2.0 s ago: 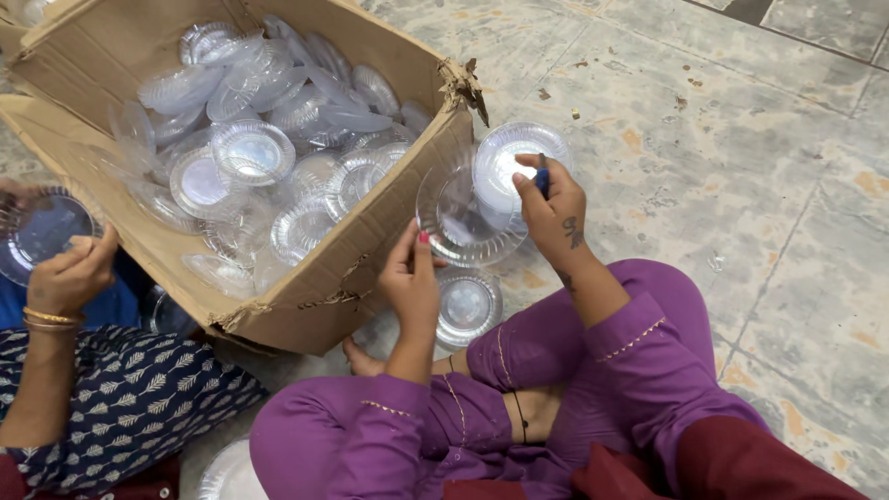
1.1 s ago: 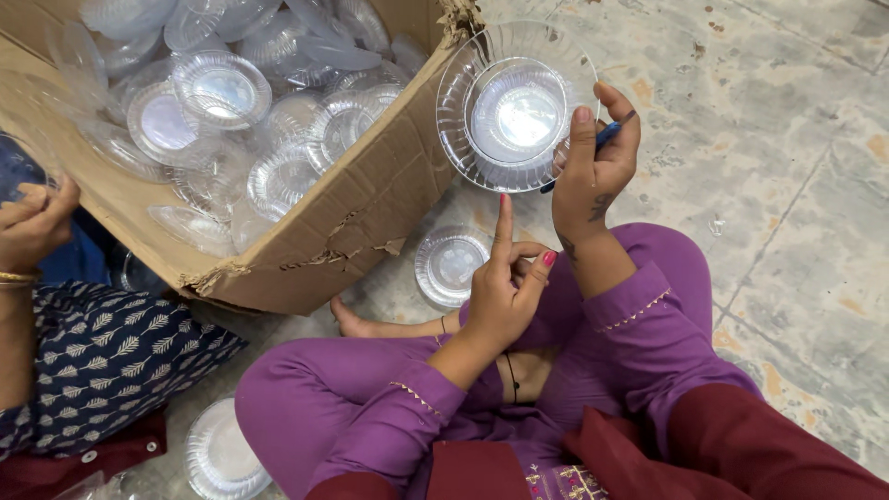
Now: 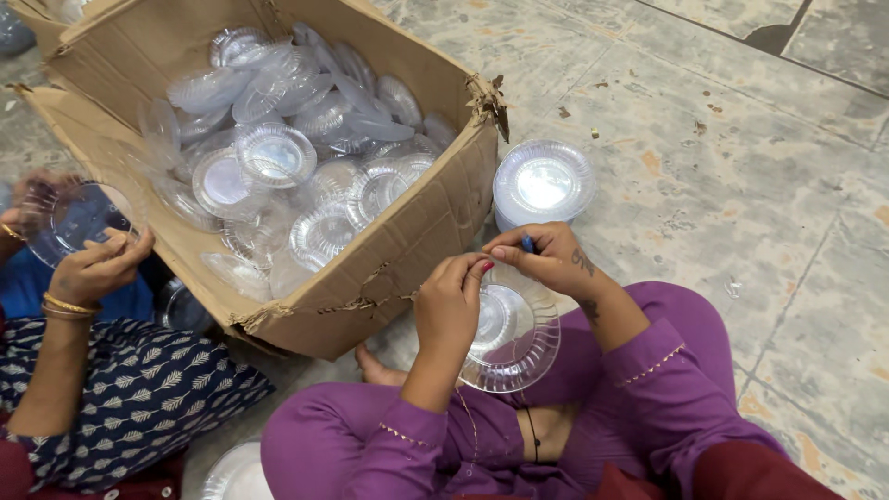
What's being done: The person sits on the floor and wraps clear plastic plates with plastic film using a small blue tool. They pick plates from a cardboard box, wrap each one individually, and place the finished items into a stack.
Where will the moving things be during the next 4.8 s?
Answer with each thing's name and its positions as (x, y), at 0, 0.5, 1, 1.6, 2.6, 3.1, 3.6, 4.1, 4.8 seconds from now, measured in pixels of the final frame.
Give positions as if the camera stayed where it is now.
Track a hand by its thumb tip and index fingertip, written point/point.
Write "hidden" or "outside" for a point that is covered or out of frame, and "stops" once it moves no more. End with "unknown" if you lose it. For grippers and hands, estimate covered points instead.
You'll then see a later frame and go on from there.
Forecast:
blue-handled trimming knife: (528, 246) (543, 240) (560, 239) (558, 259) (557, 274) (554, 253) (564, 258) (534, 256) (534, 247)
clear ribbed plastic plate: (500, 325) (484, 283) (489, 275) (515, 309) (507, 308) (511, 291) (514, 275) (511, 306) (494, 286)
left hand: (485, 259)/(481, 257) (451, 235)/(451, 236) (457, 234)/(455, 237) (489, 252)/(490, 254) (474, 254)/(468, 265) (475, 257)/(470, 268) (426, 252)/(463, 221) (405, 267)/(470, 222) (462, 258)/(459, 245)
right hand: (499, 254)/(491, 250) (515, 250)/(504, 235) (532, 247)/(521, 238) (539, 253)/(519, 245) (532, 272)/(518, 260) (530, 254)/(525, 250) (528, 254)/(523, 246) (509, 270)/(514, 276) (508, 245)/(507, 243)

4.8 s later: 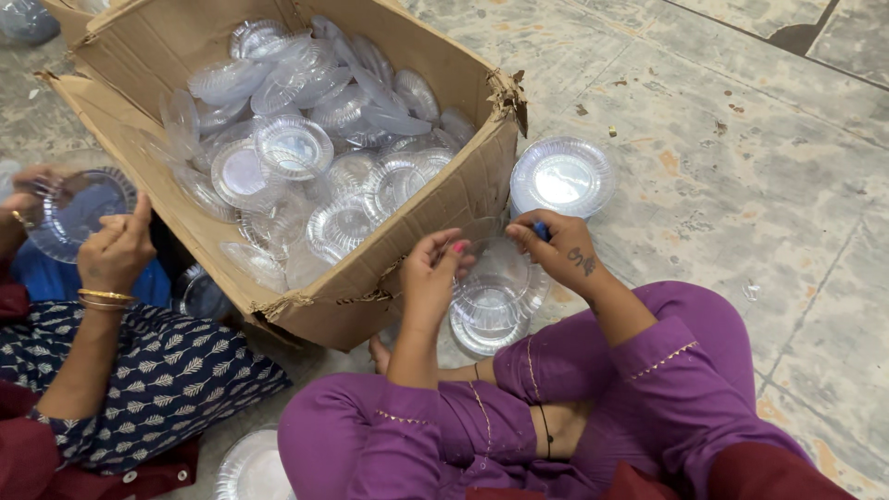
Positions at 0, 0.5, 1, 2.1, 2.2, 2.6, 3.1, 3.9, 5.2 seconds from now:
blue-handled trimming knife: (540, 232) (523, 250) (523, 248) (524, 279) (524, 282) (528, 282) (533, 287) (528, 300) (522, 294)
clear ribbed plastic plate: (496, 275) (493, 295) (497, 294) (476, 317) (476, 319) (471, 314) (477, 318) (462, 319) (462, 310)
left hand: (461, 245)/(459, 231) (483, 244)/(479, 240) (482, 243)/(471, 250) (505, 262)/(457, 276) (504, 266)/(456, 278) (492, 264)/(443, 271) (497, 265)/(446, 263) (480, 256)/(432, 274) (461, 247)/(422, 276)
right hand: (511, 230)/(511, 228) (496, 251)/(501, 244) (497, 250)/(501, 243) (556, 373)/(506, 275) (553, 380)/(510, 284) (546, 379)/(528, 287) (546, 388)/(533, 285) (526, 367)/(529, 301) (516, 332)/(529, 301)

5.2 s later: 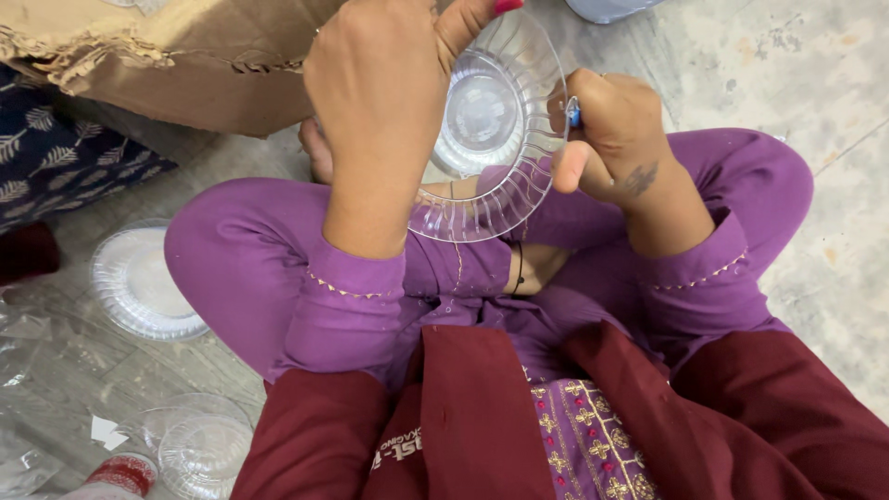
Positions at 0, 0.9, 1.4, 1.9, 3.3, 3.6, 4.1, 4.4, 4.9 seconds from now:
blue-handled trimming knife: (574, 117) (566, 103) (552, 99) (541, 112) (687, 35) (652, 93) (684, 81) (734, 71) (737, 67)
clear ribbed plastic plate: (469, 122) (468, 103) (471, 101) (476, 72) (567, 32) outside outside outside outside
left hand: outside/(406, 37) outside/(403, 6) outside/(404, 3) outside outside outside (645, 56)/outside (664, 84)/(719, 27) (653, 92)/(717, 32)
right hand: (555, 185)/(571, 124) (509, 232)/(563, 109) (511, 187)/(551, 93) (500, 155)/(556, 112) (644, 32)/outside outside/(647, 14) (574, 177)/(649, 50) (607, 185)/(705, 58) (598, 188)/(706, 35)

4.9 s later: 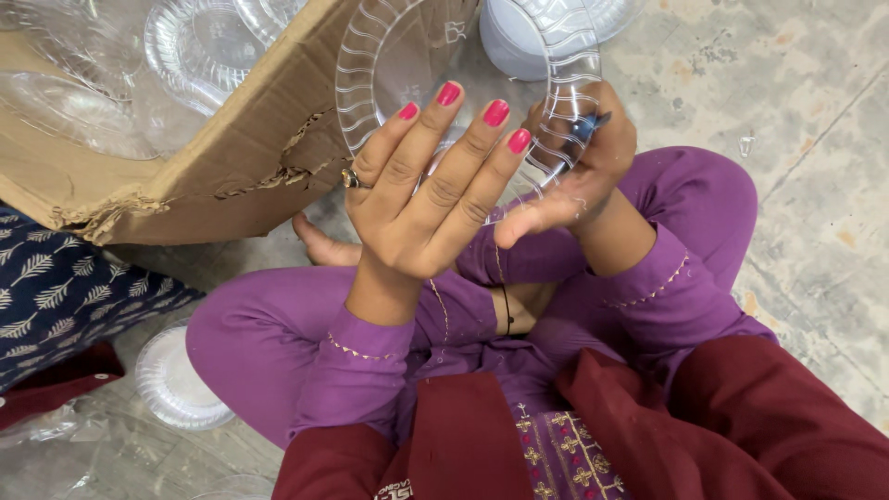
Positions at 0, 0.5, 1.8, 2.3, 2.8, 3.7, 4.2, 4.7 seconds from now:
blue-handled trimming knife: (583, 131) (565, 128) outside outside outside (560, 175) (522, 250) (499, 124)
clear ribbed plastic plate: (469, 94) (452, 88) outside outside outside (583, 7) stops
clear ribbed plastic plate: (443, 183) (443, 183) (443, 183) (443, 183) (456, 187) (421, 280) (443, 173) (416, 247)
left hand: (492, 175)/(519, 129) (495, 169)/(506, 121) (456, 102)/(461, 78) (483, 212)/(432, 109) (439, 157)/(407, 116) (337, 236)/(308, 240) (315, 82)/(316, 55) (365, 168)/(372, 139)
right hand: (506, 242)/(556, 111) (507, 234)/(544, 107) outside outside (630, 2)/outside (536, 226)/(527, 204) (531, 271)/(536, 250) (476, 131)/(480, 135)

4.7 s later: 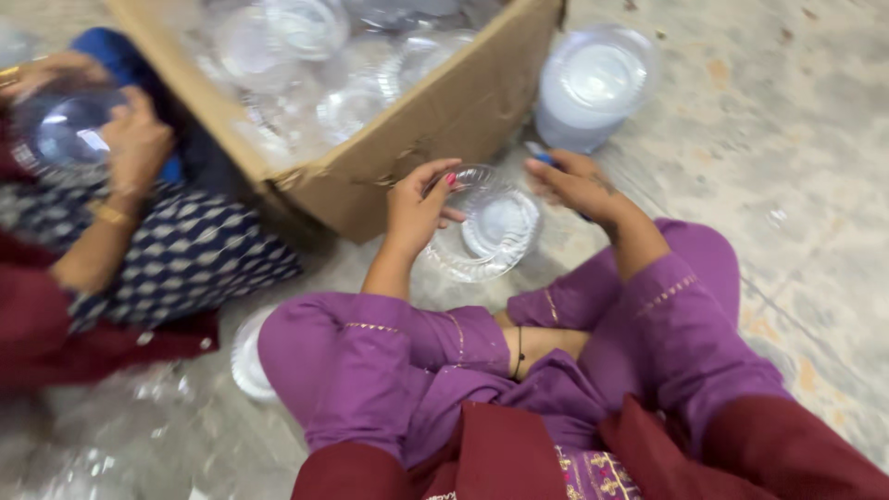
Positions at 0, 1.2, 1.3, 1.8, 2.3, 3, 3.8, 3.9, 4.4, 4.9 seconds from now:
blue-handled trimming knife: (547, 161) (598, 160) (601, 158) (691, 94) (528, 188) (548, 158) (589, 175) (594, 174) stops
clear ribbed plastic plate: (479, 224) (543, 133) (543, 134) (609, 88) (580, 93) stops
clear ribbed plastic plate: (500, 226) (500, 226) (500, 226) (500, 226) (504, 225) (523, 211) (529, 155) (532, 145) (530, 134) (540, 152)
left hand: (448, 177)/(455, 161) (574, 259)/(537, 197) (574, 261)/(553, 203) (519, 244)/(506, 205) (501, 242)/(457, 221) (484, 208)/(482, 186) (489, 140)/(482, 120) (491, 139)/(477, 116) (507, 168)/(465, 128) (495, 144)/(487, 125)
right hand: (530, 162)/(533, 173) (587, 136)/(594, 137) (591, 135)/(600, 133) (667, 89)/(700, 77) (517, 197)/(530, 186) (530, 167)/(548, 161) (555, 132)/(551, 125) (564, 124)/(559, 117) (574, 131)/(567, 121) (574, 132)/(569, 117)

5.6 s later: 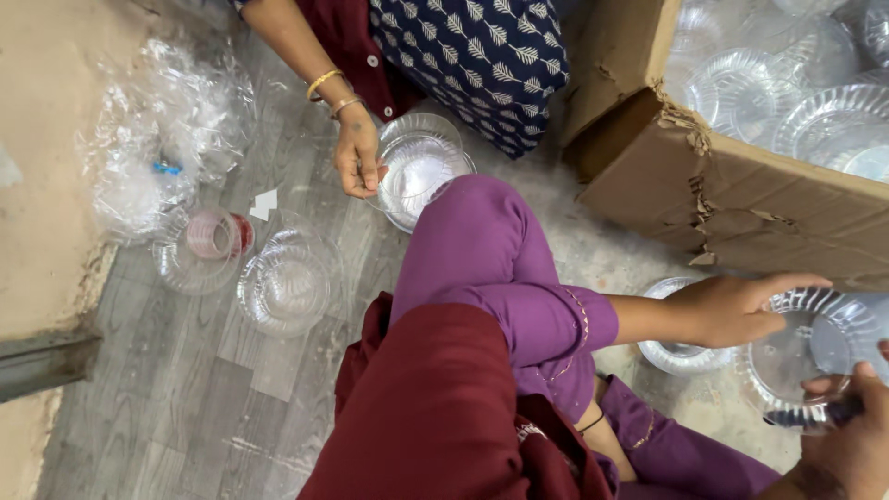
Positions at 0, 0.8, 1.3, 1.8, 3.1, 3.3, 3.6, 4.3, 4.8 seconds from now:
blue-handled trimming knife: (822, 414) (857, 409) (844, 434) (856, 459) (884, 407) (880, 405) outside outside (808, 433)
clear ribbed plastic plate: (811, 357) (799, 339) (800, 349) (838, 358) outside outside stops
clear ribbed plastic plate: (685, 331) (685, 331) (685, 331) (685, 331) (697, 453) (699, 454) (710, 448) (706, 407) (777, 340)
left hand: (779, 322)/(825, 274) (758, 307)/(816, 255) (761, 278)/(794, 267) (746, 365)/(766, 300) (727, 415)/(719, 404) (734, 416)/(721, 401) (740, 405)/(729, 391) (718, 383)/(721, 375) (762, 271)/(771, 271)
right hand: (861, 380)/(867, 352) (838, 371)/(863, 361) (842, 383)/(868, 370) (887, 419)/outside (887, 359)/outside (881, 360)/outside outside outside (879, 411)/(839, 383)

